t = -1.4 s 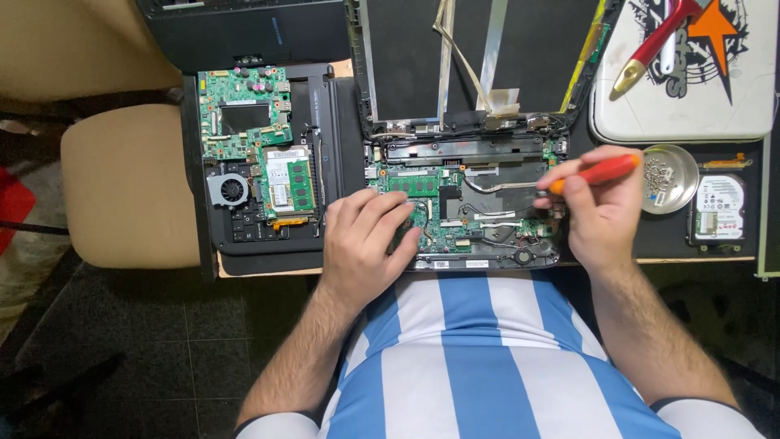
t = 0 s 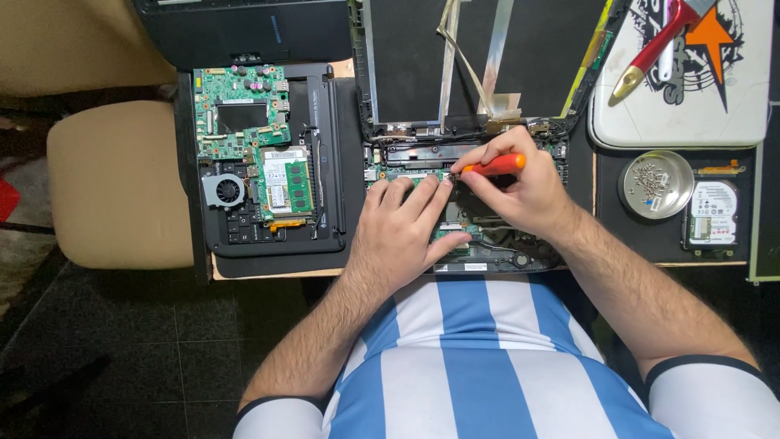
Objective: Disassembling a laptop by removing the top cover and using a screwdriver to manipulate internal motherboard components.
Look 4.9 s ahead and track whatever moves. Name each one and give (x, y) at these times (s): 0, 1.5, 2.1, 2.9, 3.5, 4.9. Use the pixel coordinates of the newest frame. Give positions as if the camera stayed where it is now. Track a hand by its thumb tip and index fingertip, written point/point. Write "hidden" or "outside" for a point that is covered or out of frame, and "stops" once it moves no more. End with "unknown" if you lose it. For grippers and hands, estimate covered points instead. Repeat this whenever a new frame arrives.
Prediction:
red and orange screwdriver: (494, 166) (461, 150) (453, 155) (500, 141) (543, 208) (527, 234)
left hand: (470, 237)/(447, 184) (469, 238)/(448, 189) (468, 238)/(449, 189) (461, 233)/(439, 194) (442, 243)/(438, 236) (472, 244)/(466, 234)
right hand: (462, 172)/(483, 161) (443, 167)/(449, 160) (436, 171)/(444, 164) (470, 160)/(470, 149) (513, 218)/(519, 210) (498, 238)/(506, 228)

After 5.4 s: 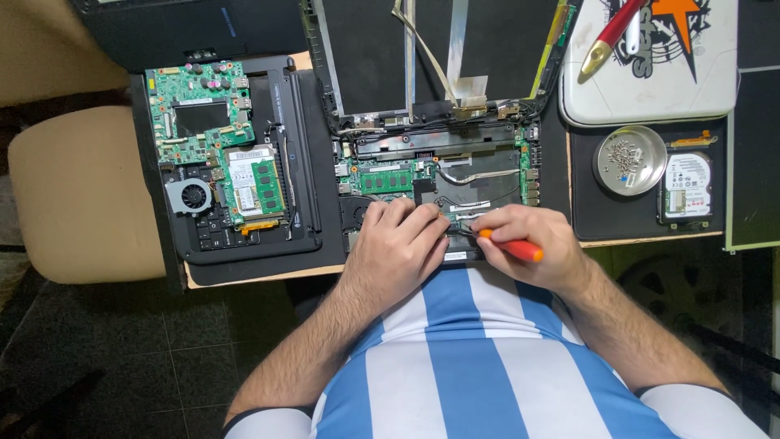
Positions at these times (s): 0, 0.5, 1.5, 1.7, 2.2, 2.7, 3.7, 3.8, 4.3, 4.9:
red and orange screwdriver: (512, 246) (494, 261) (498, 267) (497, 267) (566, 212) (555, 219) (578, 210) (577, 208) (553, 221) (685, 168)
short white ribbon cable: (474, 214) (474, 214) (474, 214) (474, 214) (474, 214) (474, 214) (474, 214) (474, 214) (496, 227) (576, 180)
left hand: (448, 235)/(442, 225) (450, 235)/(443, 224) (464, 219)/(455, 218) (463, 222)/(459, 219) (472, 216)/(469, 214) (472, 214)/(460, 215) (470, 211)/(455, 215) (468, 210)/(451, 215) (497, 217)/(489, 228) (487, 220)/(479, 212)
right hand: (475, 238)/(491, 239) (469, 245)/(479, 250) (471, 246)/(485, 255) (472, 246)/(486, 255) (522, 210)/(573, 195) (516, 213)/(557, 204) (544, 211)/(565, 181) (545, 209)/(556, 189) (505, 232)/(537, 228) (656, 148)/(669, 150)

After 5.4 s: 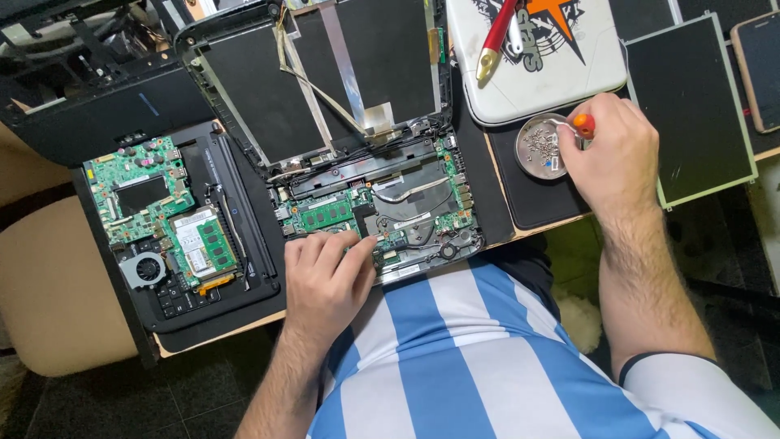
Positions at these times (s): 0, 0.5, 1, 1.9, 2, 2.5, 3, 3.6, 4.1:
red and orange screwdriver: (583, 126) (605, 141) (471, 210) (442, 255) (443, 255) (441, 258) (445, 257) (442, 265) (446, 266)
left hand: (365, 251)/(370, 240) (331, 256)/(330, 256) (328, 273)/(314, 293) (383, 250)/(380, 252) (382, 250)/(380, 252) (382, 250)/(381, 251) stops
right hand: (566, 123)/(584, 128) (560, 138)/(592, 143) (458, 219)/(449, 227) (412, 255)/(424, 251) (413, 256)/(425, 252) (410, 259)/(422, 255) (414, 257)/(427, 254) (410, 262)/(425, 261) (410, 259)/(431, 261)

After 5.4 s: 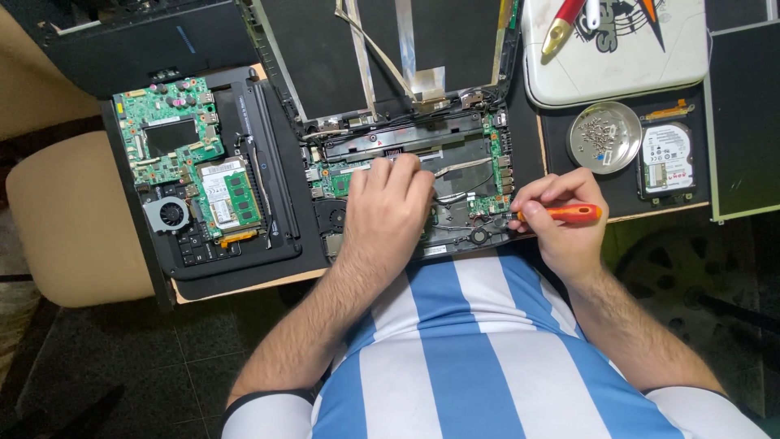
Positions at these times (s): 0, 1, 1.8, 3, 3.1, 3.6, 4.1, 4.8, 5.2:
red and orange screwdriver: (563, 213) (542, 234) (539, 244) (544, 245) (558, 238) (557, 226) (559, 216) stops
left hand: (425, 185)/(422, 185) (474, 206)/(472, 199) (469, 206)/(474, 197) (470, 203)/(475, 197) (473, 205)/(478, 197) (473, 212)/(482, 206) (481, 200)/(487, 200) (495, 200)/(489, 199) (496, 200)/(487, 198)
right hand: (523, 202)/(544, 200) (500, 222)/(517, 225) (501, 224)/(514, 232) (502, 226)/(518, 237) (512, 219)/(533, 232) (512, 214)/(537, 221) (516, 216)/(535, 214) stops

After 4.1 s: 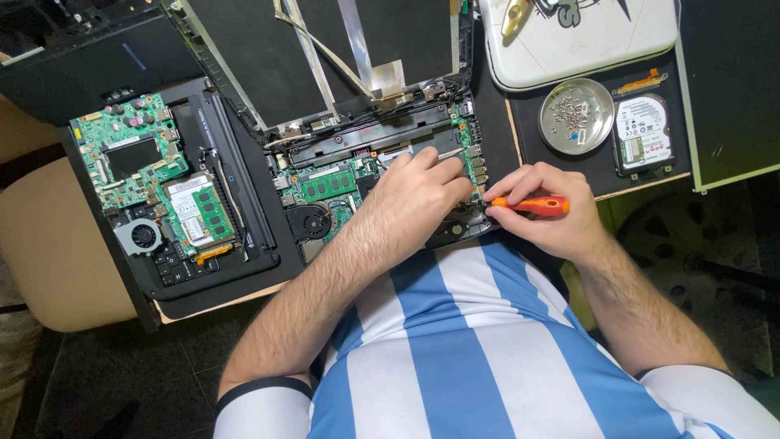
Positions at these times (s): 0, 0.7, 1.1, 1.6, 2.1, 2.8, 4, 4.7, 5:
red and orange screwdriver: (533, 205) (535, 203) (534, 202) (534, 202) (541, 198) (523, 186) (473, 229) (483, 215) (473, 219)
left hand: (455, 194)/(460, 194) (468, 193)/(463, 193) (469, 193)/(461, 192) (467, 195)/(460, 192) (449, 199)/(449, 199) (437, 209)/(435, 207) (451, 245)/(440, 214) stops
right hand: (491, 208)/(509, 205) (491, 212)/(507, 207) (491, 212)/(505, 205) (491, 212)/(505, 205) (496, 211)/(517, 201) (485, 207)/(530, 167) (468, 226)/(442, 211) (469, 231)/(472, 209) (480, 223)/(468, 197)

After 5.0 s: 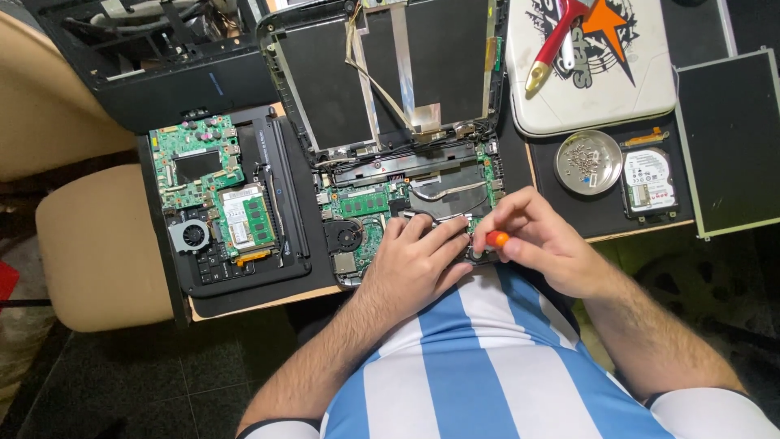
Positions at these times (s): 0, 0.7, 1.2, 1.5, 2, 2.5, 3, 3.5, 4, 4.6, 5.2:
red and orange screwdriver: (496, 239) (496, 226) (498, 231) (492, 228) (499, 230) (508, 217) (501, 227) (491, 244) (494, 227) (507, 224) (510, 200)
right hand: (503, 242)/(492, 220) (506, 224)/(476, 219) (494, 243)/(489, 213) (505, 223)/(472, 219) (488, 245)/(491, 218) (497, 223)/(489, 207) (490, 230)/(479, 217) (484, 258)/(477, 239) (502, 228)/(472, 219) (490, 232)/(491, 218) (500, 201)/(508, 184)

